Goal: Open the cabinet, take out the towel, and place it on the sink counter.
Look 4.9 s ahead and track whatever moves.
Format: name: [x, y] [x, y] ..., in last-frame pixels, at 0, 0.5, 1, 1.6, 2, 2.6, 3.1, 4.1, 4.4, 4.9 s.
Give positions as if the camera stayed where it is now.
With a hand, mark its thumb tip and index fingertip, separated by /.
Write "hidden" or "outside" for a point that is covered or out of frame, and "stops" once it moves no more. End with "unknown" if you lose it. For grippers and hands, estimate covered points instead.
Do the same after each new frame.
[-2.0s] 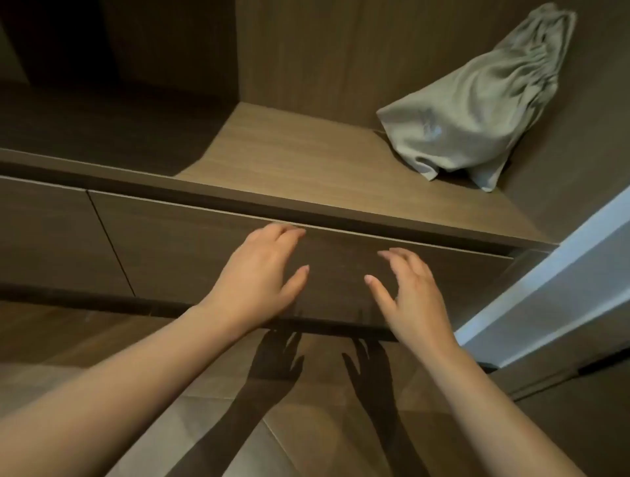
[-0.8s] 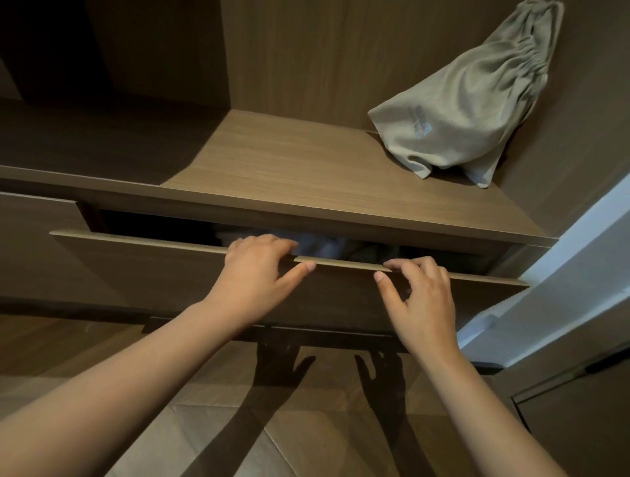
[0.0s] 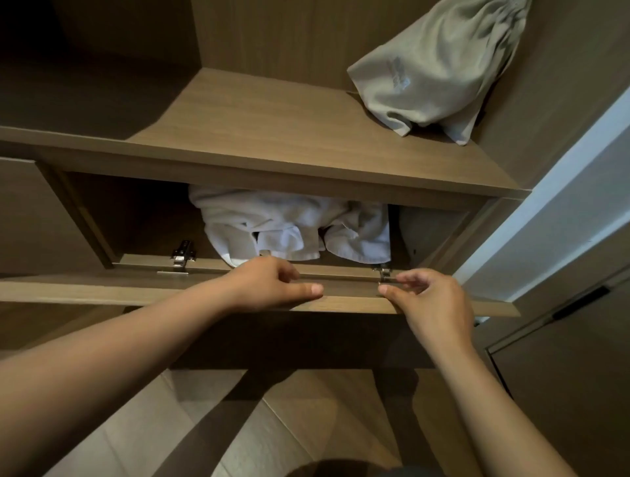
wooden drop-down cabinet door: [261, 307] [260, 339] stops
left hand: [324, 287]/[303, 284] [328, 322]/[311, 313] [340, 339]/[324, 309] [341, 347]/[325, 311] [340, 347]/[325, 310] [322, 340]/[315, 299] [314, 322]/[309, 297] [255, 281]/[247, 266] stops
right hand: [381, 283]/[396, 274] [402, 349]/[436, 329] [404, 356]/[417, 360] [408, 354]/[425, 355] [406, 352]/[422, 354] [355, 353]/[384, 308] [347, 327]/[368, 285] [271, 231]/[292, 204] [271, 226]/[295, 207] [290, 236]/[294, 228]

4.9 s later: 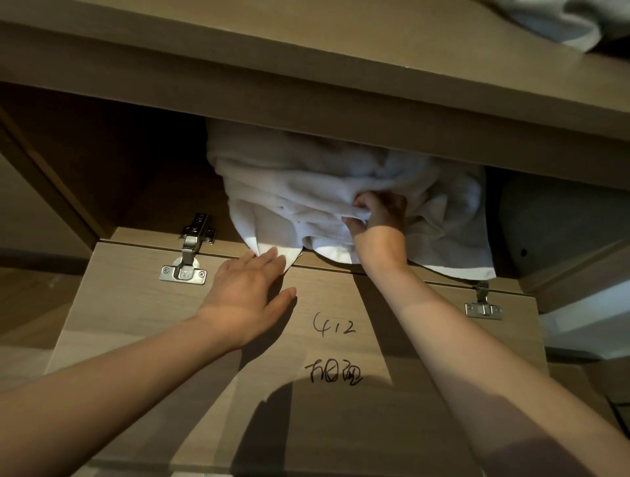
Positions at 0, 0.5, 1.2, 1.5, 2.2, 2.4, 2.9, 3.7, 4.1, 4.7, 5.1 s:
white towel: [343, 197] [339, 223] [337, 240] [333, 238] [353, 278] [354, 284] [335, 281] [334, 290] [324, 305] outside hidden
left hand: [295, 286]/[288, 254] [308, 270]/[252, 231] [310, 261]/[249, 242] [303, 257]/[239, 236] [309, 241]/[234, 237] [303, 243]/[229, 239] [297, 244]/[222, 246] [297, 270]/[260, 275] [282, 262]/[285, 267] unknown
right hand: [346, 218]/[353, 207] [367, 285]/[370, 270] [386, 266]/[410, 208] [363, 267]/[396, 189] [373, 347]/[384, 263] [365, 298]/[412, 200] [356, 250]/[389, 192] [347, 254]/[382, 200] [350, 269]/[350, 227] unknown

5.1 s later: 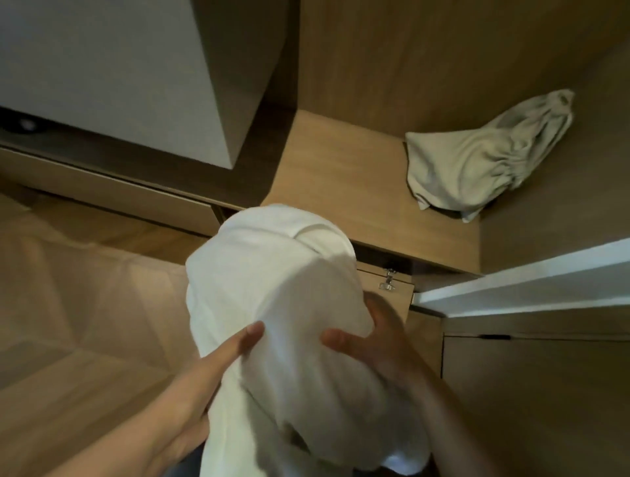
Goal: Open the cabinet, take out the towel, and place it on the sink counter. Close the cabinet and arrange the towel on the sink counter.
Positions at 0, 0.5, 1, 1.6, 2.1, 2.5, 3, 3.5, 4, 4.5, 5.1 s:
white towel: [295, 334] [399, 265] hidden hidden hidden outside outside outside outside outside outside

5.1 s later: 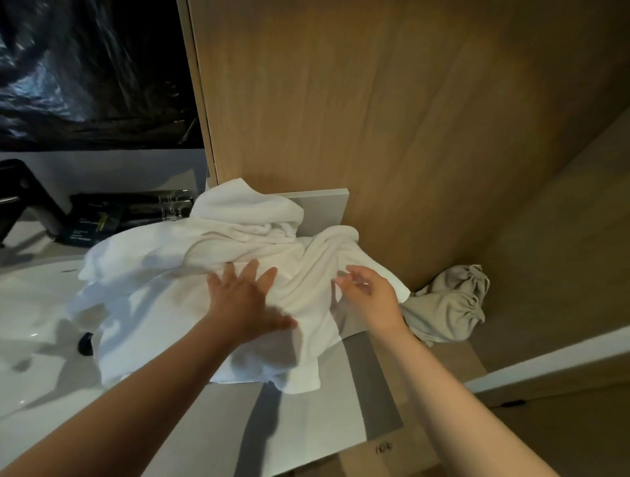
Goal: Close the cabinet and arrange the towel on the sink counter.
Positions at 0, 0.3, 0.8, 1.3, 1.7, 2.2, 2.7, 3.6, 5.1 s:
wooden drop-down cabinet door: [374, 452] [374, 452] [374, 452] [374, 452] [374, 452] [374, 452] [374, 452] [369, 441] [389, 447]
white towel: [226, 290] [369, 302] [369, 302] [369, 302] [369, 302] hidden hidden hidden hidden
left hand: [296, 319]/[273, 264] [370, 340]/[360, 289] outside outside outside/[583, 452] [550, 448]/[535, 429] [482, 455]/[472, 438] [435, 451]/[429, 435] [454, 476]/[450, 442]
right hand: [338, 277]/[345, 266] [427, 359]/[430, 344] outside outside outside outside/[609, 467] [522, 461]/[518, 454] [457, 456]/[458, 443] [476, 457]/[474, 449]

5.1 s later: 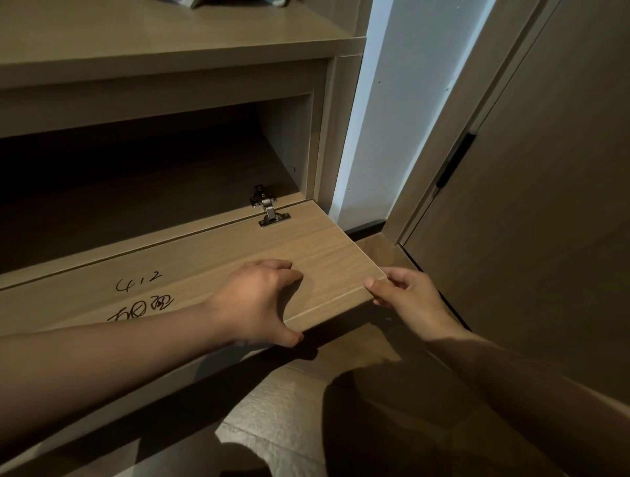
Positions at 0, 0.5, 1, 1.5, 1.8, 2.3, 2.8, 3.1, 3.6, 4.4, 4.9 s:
wooden drop-down cabinet door: [143, 310] [136, 296] [131, 289] [130, 216] [131, 198] [136, 184] outside stops
left hand: [306, 335]/[308, 267] [300, 310]/[310, 258] [281, 226]/[290, 197] [248, 130]/[216, 1] [239, 111]/[223, 13] [237, 108]/[220, 8] [217, 96]/[214, 27] [205, 109]/[212, 40] [216, 70]/[220, 4] unknown
right hand: [369, 283]/[366, 269] [358, 280]/[346, 247] [345, 203]/[331, 183] [316, 129]/[324, 32] [302, 103]/[314, 26] [293, 95]/[310, 31] [294, 93]/[315, 33] [296, 95]/[315, 37] [308, 90]/[305, 35] unknown

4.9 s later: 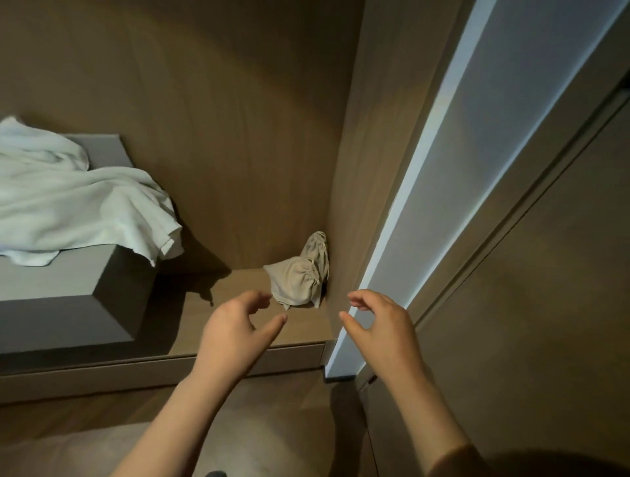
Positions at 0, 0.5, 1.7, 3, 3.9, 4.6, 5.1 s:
white towel: [79, 202] [79, 202] [79, 202] [79, 202] outside outside outside
left hand: [288, 311]/[273, 289] [174, 292]/[162, 267] outside outside outside outside outside
right hand: [342, 312]/[347, 292] [267, 272]/[272, 252] [4, 163]/[0, 150] [14, 130]/[25, 120] outside outside outside

